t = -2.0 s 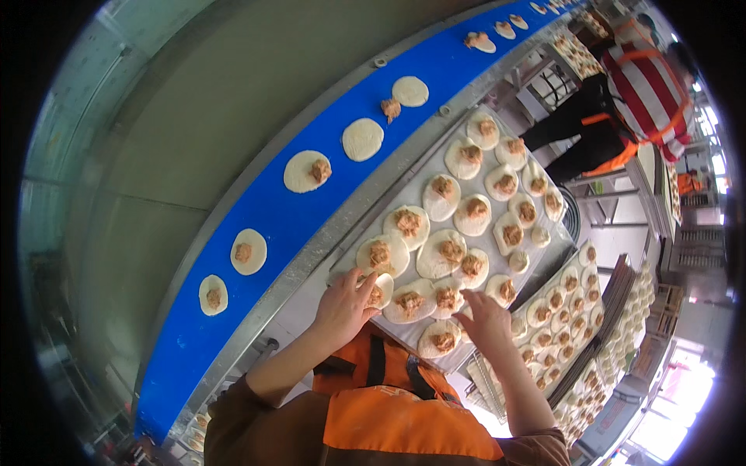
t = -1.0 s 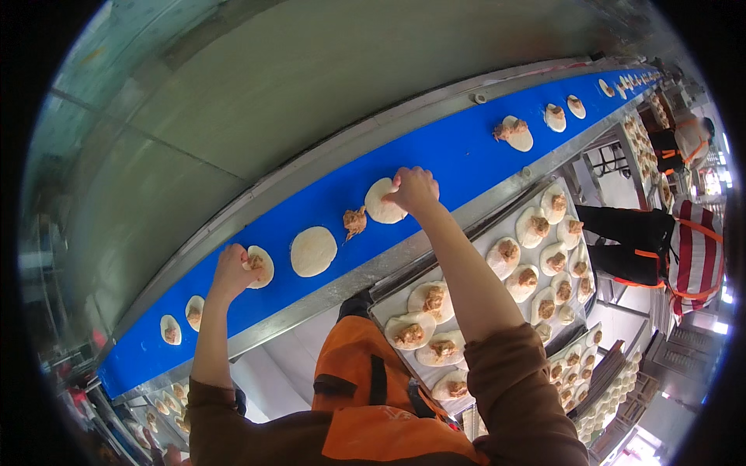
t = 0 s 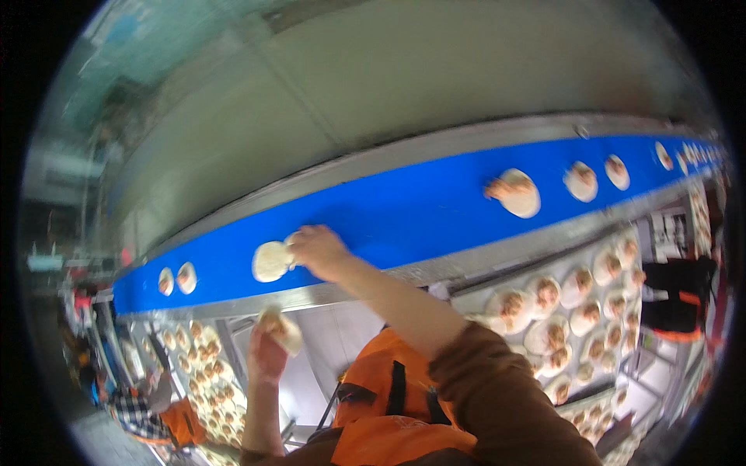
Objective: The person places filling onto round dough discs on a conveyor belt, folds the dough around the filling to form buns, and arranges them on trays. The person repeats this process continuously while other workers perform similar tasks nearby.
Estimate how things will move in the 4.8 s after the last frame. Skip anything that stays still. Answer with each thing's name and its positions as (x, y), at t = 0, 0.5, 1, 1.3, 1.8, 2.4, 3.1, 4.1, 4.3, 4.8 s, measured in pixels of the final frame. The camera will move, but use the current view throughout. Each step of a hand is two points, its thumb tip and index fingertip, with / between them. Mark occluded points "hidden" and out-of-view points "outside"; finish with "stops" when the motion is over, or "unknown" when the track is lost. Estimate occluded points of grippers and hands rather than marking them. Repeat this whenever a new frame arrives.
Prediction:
dough disc with filling: (281, 331) (311, 340) (476, 398) (485, 408) (497, 452) (530, 435) (570, 399) stops
round dough disc: (291, 248) (427, 378) (553, 427) (587, 383) (565, 390) (593, 382) stops
lump of meat filling: (588, 285) (571, 370) (548, 430) (587, 380) (564, 388) (593, 383) stops
dough disc with filling: hidden hidden hidden (696, 283) (696, 283) (696, 283) (696, 283) (696, 283) (423, 232) (430, 317)
dough disc with filling: hidden hidden hidden (702, 248) (702, 248) (702, 248) (702, 248) (702, 248) (484, 188) (495, 267)
left hand: (264, 330)/(268, 318) (305, 336)/(306, 316) (469, 395)/(478, 379) (479, 405)/(487, 388) (491, 449)/(498, 435) (529, 434)/(533, 422) (558, 409)/(573, 391) (394, 224)/(393, 199) (359, 238)/(352, 215) (328, 269)/(322, 247)
right hand: (300, 255)/(293, 249) (394, 380)/(396, 363) (548, 425)/(549, 418) (592, 382)/(589, 379) (560, 383)/(562, 382) (572, 384)/(566, 379) (584, 398)/(590, 391) (489, 186)/(485, 176) (450, 195)/(458, 180) (363, 242)/(369, 223)

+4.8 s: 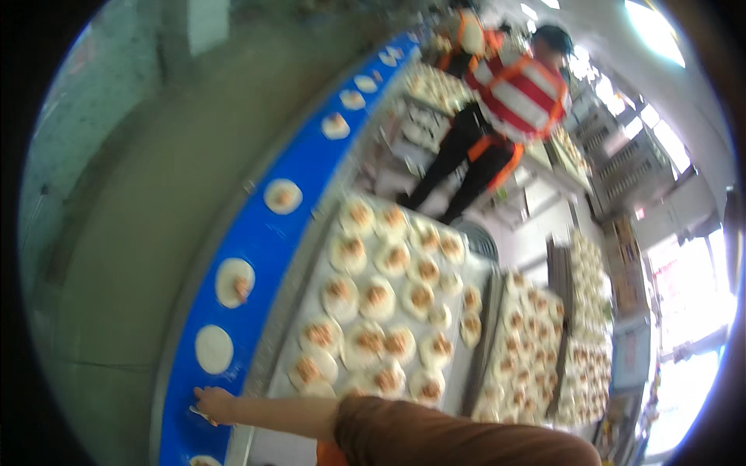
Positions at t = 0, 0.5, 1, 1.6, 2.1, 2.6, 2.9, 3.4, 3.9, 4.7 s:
dough disc with filling: (204, 461) (421, 443) (458, 397) (455, 389) stops
dough disc with filling: (204, 411) (475, 375) (454, 352) (459, 360) stops
dough disc with filling: (282, 196) (282, 196) (282, 196) (282, 196) (216, 382) (204, 406) (267, 461) (428, 456) (447, 430) (463, 269)
dough disc with filling: (336, 126) (336, 126) (336, 126) (336, 126) (264, 272) (226, 324) (250, 402) (465, 420) (453, 414) (455, 412)
left hand: (220, 451)/(205, 443) (355, 447)/(355, 435) (458, 391)/(451, 386) (231, 397)/(208, 387) (207, 411)/(192, 408) (194, 450)/(187, 442) outside (427, 465)/(424, 448) (452, 433)/(444, 423) (471, 411)/(462, 388)
right hand: (213, 420)/(203, 406) (460, 385)/(457, 375) (446, 360)/(455, 353) (409, 311)/(403, 296) (254, 263)/(259, 261) (220, 335)/(217, 319) (259, 387)/(246, 371) (463, 420)/(452, 404) (453, 411)/(449, 405) (474, 271)/(471, 265)

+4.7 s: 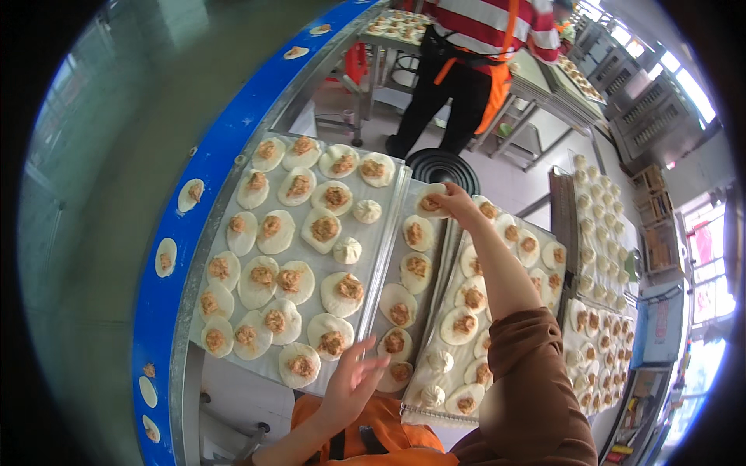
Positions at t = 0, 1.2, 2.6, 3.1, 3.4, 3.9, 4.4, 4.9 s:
dough disc with filling: (190, 195) (145, 316) hidden (185, 351) (219, 318) (264, 229) (292, 199) (282, 205)
dough disc with filling: (296, 52) (296, 52) (151, 243) (293, 249) (304, 245) (290, 237) (277, 229) (277, 229)
left hand: (378, 373)/(371, 340) (174, 324)/(166, 315) (149, 392)/(142, 383) (181, 354)/(192, 342) (223, 323)/(231, 303) (263, 231)/(265, 213) (287, 201)/(282, 187) (211, 194)/(202, 176)
right hand: (429, 197)/(431, 191) (252, 250)/(244, 241) (167, 264)/(172, 253) (304, 251)/(312, 240) (313, 254)/(326, 233) (279, 228)/(283, 220) (297, 192)/(301, 185) (292, 202)/(288, 188)

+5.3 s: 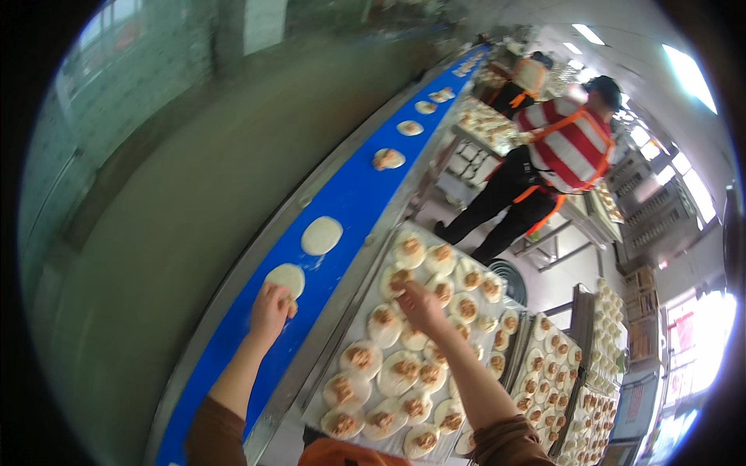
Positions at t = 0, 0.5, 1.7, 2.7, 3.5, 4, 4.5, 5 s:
dough disc with filling: (283, 284) (215, 345) (187, 453) (379, 460) (568, 445) (552, 450) (503, 463) (487, 452)
dough disc with filling: (409, 128) (409, 128) (342, 214) (442, 376) (481, 369) (482, 369) (490, 372) (490, 372)
left hand: (286, 301)/(286, 294) (255, 348)/(251, 335) (203, 464)/(198, 457) (235, 410)/(256, 405) (405, 458)/(402, 439) (463, 458)/(461, 439) outside/(434, 452) (421, 453)/(427, 441)
right hand: (398, 301)/(394, 287) (373, 311)/(364, 298) (350, 212)/(368, 201) (381, 374)/(396, 336) (472, 362)/(477, 357) (467, 368)/(475, 357) (443, 462)/(433, 454) (433, 451)/(437, 452)

